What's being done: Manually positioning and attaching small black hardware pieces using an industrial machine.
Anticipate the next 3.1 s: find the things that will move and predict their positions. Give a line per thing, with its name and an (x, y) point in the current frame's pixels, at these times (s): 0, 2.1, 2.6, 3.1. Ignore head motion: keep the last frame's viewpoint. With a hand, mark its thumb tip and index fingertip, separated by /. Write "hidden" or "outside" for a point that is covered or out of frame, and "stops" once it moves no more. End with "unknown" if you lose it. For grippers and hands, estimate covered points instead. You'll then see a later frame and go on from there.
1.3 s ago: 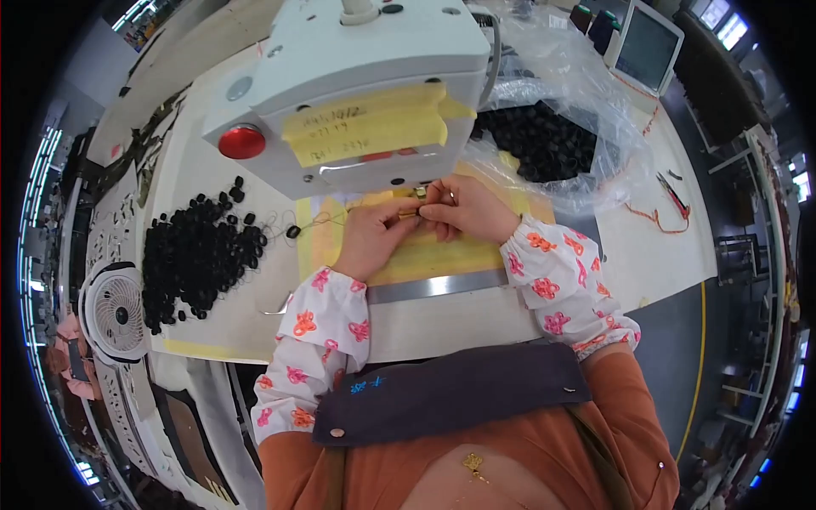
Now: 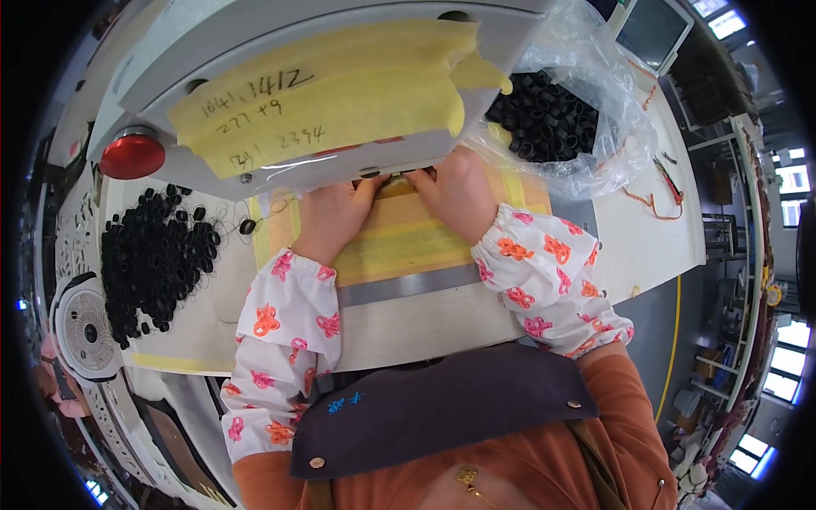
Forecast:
small black loop: (396, 177) (354, 211) (358, 207) (370, 203)
left hand: (381, 172)/(371, 165) (338, 230)/(333, 226) (349, 235)/(343, 232) (352, 233)/(346, 229)

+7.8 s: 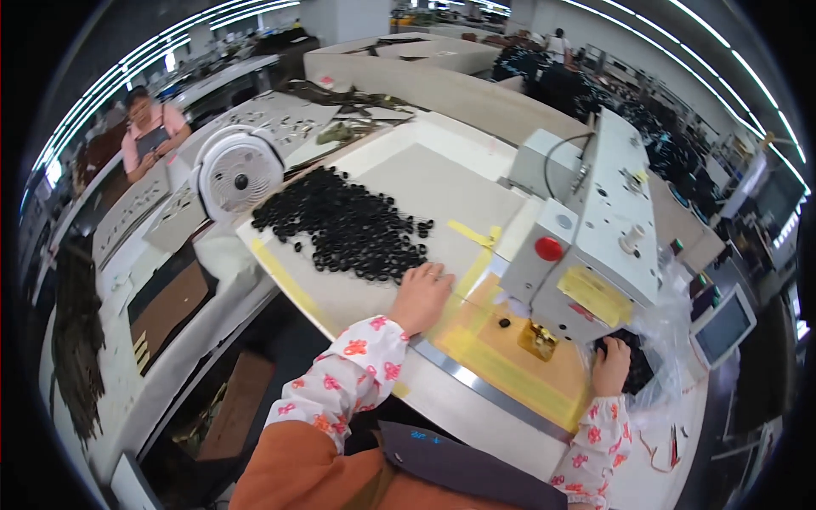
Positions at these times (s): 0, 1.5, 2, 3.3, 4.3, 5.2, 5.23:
small black loop: hidden (549, 364) (554, 357) (541, 358) (537, 356) (533, 341) (533, 342)
left hand: (448, 292)/(455, 276) (521, 341)/(521, 330) (519, 332)/(529, 331) (536, 353)/(535, 349) (534, 359)/(529, 352) (527, 340)/(522, 334) (528, 339)/(523, 333)
right hand: (602, 353)/(608, 342) (553, 368)/(557, 355) (552, 365)/(557, 354) (542, 365)/(549, 357) (533, 363)/(542, 357) (541, 349)/(544, 346) (541, 349)/(544, 346)

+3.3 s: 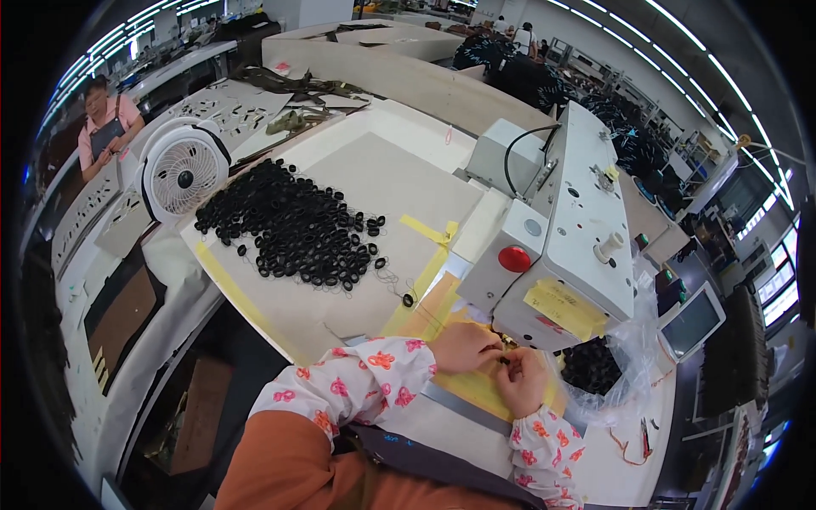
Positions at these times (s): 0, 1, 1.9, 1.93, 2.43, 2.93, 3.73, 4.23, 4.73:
small black loop: (502, 358) (497, 357) (485, 340) (485, 342) (488, 342) (485, 343) (506, 339) hidden hidden
left hand: (497, 353)/(496, 349) (495, 361)/(489, 352) (486, 340)/(481, 333) (487, 340)/(482, 333) (487, 338)/(483, 331) (488, 335)/(489, 331) (494, 343)/(492, 335) (491, 371)/(497, 367) (496, 369)/(494, 367)
right hand: (504, 365)/(511, 357) (494, 364)/(503, 358) (502, 349)/(505, 346) (502, 349)/(505, 345) (505, 346)/(511, 346) (507, 341)/(513, 338) (514, 345)/(519, 349) (512, 360)/(511, 360) (477, 398)/(478, 396)

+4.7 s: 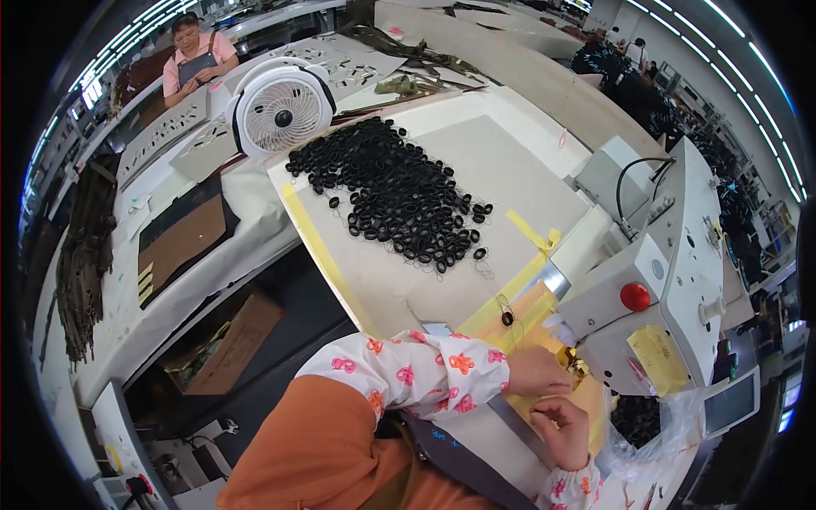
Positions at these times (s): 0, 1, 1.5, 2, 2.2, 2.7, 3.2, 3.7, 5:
small black loop: hidden (564, 367) (568, 368) (569, 366) (567, 366) (565, 363) (563, 366) (534, 327) (534, 327)
left hand: (558, 389)/(556, 386) (550, 361)/(552, 352) (562, 356)/(550, 350) (559, 354)/(562, 346) (556, 355)/(559, 346) (557, 355)/(547, 349) (558, 359)/(558, 348) (498, 295)/(484, 296) (483, 273)/(489, 264)
right hand: (533, 413)/(535, 411) (566, 374)/(572, 372) (572, 371)/(576, 372) (576, 370)/(580, 371) (573, 370)/(578, 371) (570, 366)/(576, 369) (568, 371)/(576, 368) (585, 493)/(555, 443) unknown

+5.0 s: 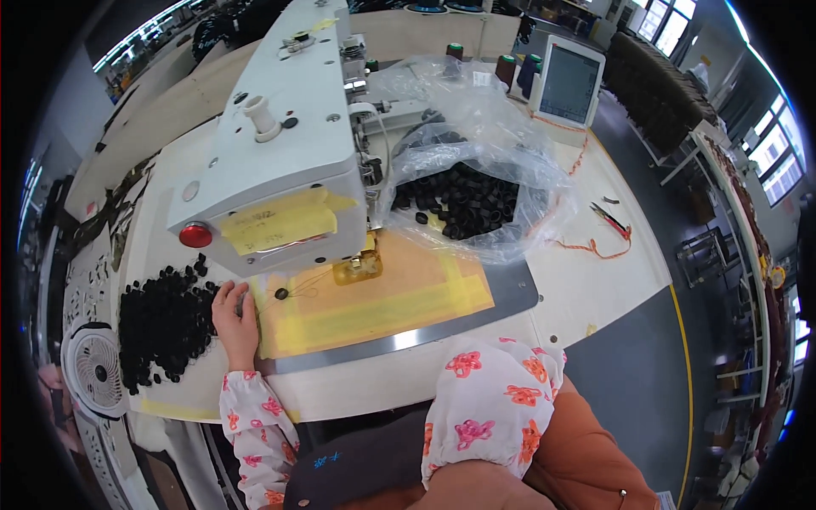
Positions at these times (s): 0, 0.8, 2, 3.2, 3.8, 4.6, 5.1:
small black loop: hidden (422, 214) hidden hidden (358, 268) stops
left hand: (247, 297)/(243, 287) (347, 274)/(334, 267) (363, 289)/(356, 281) (375, 279)/(365, 281) (355, 277)/(348, 273) (346, 265)/(343, 261) (349, 264)/(338, 266)

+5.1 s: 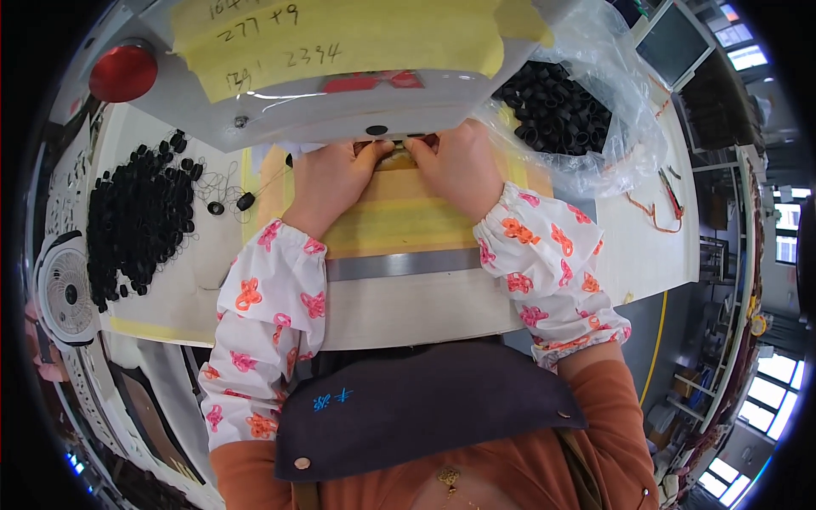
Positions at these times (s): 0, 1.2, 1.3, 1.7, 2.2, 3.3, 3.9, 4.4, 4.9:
small black loop: (399, 145) (418, 127) (417, 130) hidden hidden (401, 142) stops
left hand: (388, 142)/(370, 142) (414, 161)/(417, 156) (419, 167)/(423, 165) (426, 151)/(420, 155) (414, 168)/(423, 148) (392, 141)/(377, 143) (386, 142)/(379, 133) (385, 141)/(390, 122) (383, 142)/(378, 139)
right hand: (414, 142)/(422, 141) (430, 124)/(434, 126) (431, 130)/(435, 131) (413, 229)/(414, 219) (432, 153)/(436, 150) (418, 140)/(424, 137) stops

